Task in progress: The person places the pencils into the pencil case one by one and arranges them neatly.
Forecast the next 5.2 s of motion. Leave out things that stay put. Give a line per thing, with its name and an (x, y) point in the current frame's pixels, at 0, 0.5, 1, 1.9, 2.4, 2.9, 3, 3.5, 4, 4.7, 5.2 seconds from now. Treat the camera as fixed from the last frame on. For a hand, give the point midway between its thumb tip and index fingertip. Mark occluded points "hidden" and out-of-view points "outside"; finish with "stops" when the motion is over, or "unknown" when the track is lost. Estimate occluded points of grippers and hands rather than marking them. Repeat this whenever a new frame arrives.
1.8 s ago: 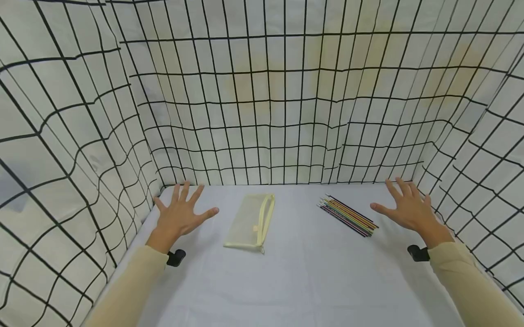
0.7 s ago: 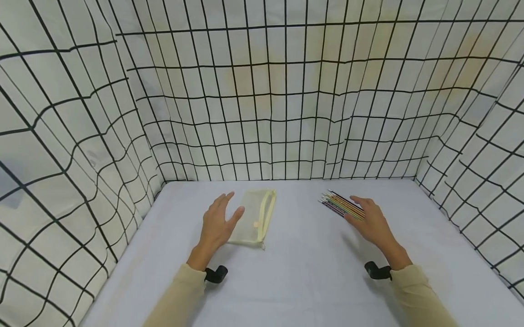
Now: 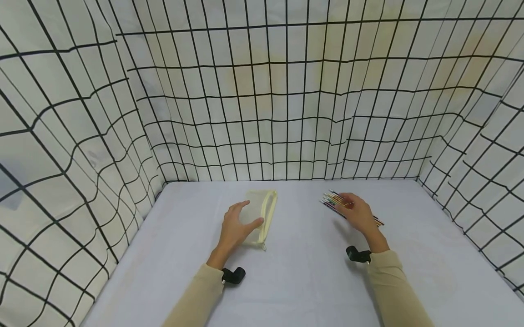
dark blue pencil: (343, 217) (343, 217) (343, 217) (339, 219) (336, 219) (329, 218) (327, 219) (311, 222) (295, 224) (275, 218) (269, 218)
right hand: (327, 200) (328, 210) (329, 214) (327, 217) (323, 210) (318, 210) (315, 210) (301, 213) (286, 215) (266, 210) (262, 209)

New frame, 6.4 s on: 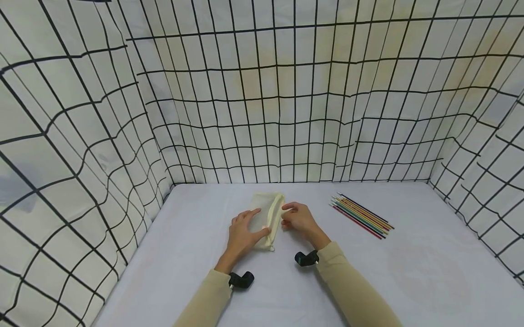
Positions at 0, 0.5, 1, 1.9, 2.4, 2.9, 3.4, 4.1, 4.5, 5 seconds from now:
red pencil: (357, 223) (357, 223) (357, 223) (357, 223) (353, 223) (352, 224) (352, 222) (351, 218) (349, 217) (344, 215)
right hand: (272, 212) (304, 210) (328, 208) (340, 214) (340, 217) (339, 220) (336, 217) (335, 210) (333, 207) (331, 205)

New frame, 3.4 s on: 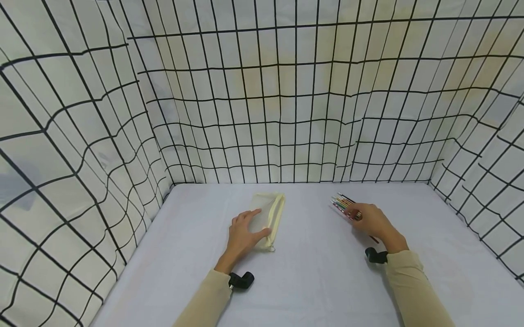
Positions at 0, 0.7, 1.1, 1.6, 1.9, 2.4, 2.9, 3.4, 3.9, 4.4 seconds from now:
red pencil: (353, 222) (352, 218) (350, 217) (345, 215) (339, 215) (324, 219) (302, 224) (287, 223) (282, 220) (278, 223)
right hand: (337, 217) (335, 210) (334, 207) (331, 205) (327, 205) (313, 209) (291, 215) (275, 214) (270, 210) (264, 210)

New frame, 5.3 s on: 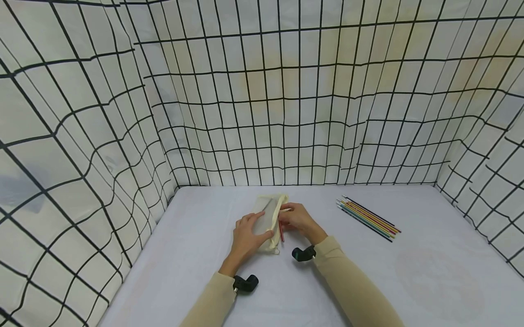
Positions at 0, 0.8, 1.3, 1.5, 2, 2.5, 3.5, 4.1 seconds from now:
right hand: (267, 212) (266, 214) (290, 212) (304, 211) (329, 212) (340, 216) (348, 222) (347, 221)

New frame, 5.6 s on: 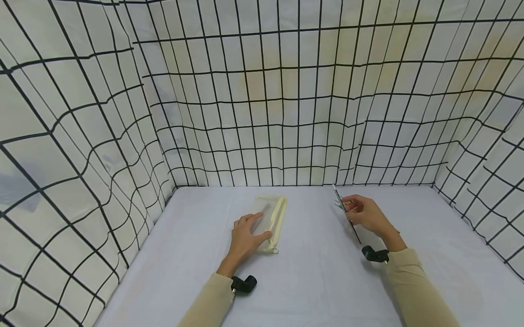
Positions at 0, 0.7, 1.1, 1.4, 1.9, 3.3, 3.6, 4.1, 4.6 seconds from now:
dark green pencil: (348, 217) (342, 215) (336, 216) (325, 220) (305, 227) (277, 226) (274, 229) hidden hidden
right hand: (333, 208) (328, 205) (323, 206) (314, 209) (293, 217) (268, 213) (265, 213) (274, 214) (301, 211)

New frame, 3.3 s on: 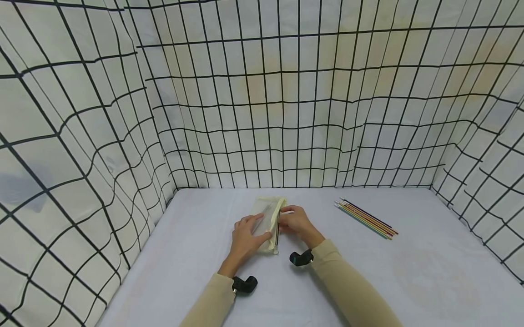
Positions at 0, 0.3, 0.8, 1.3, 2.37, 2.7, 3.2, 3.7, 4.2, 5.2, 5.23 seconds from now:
right hand: (268, 214) (265, 214) (274, 216) (301, 212) (341, 216) (345, 216) (347, 219) (348, 221) (347, 223) (342, 215) (342, 215)

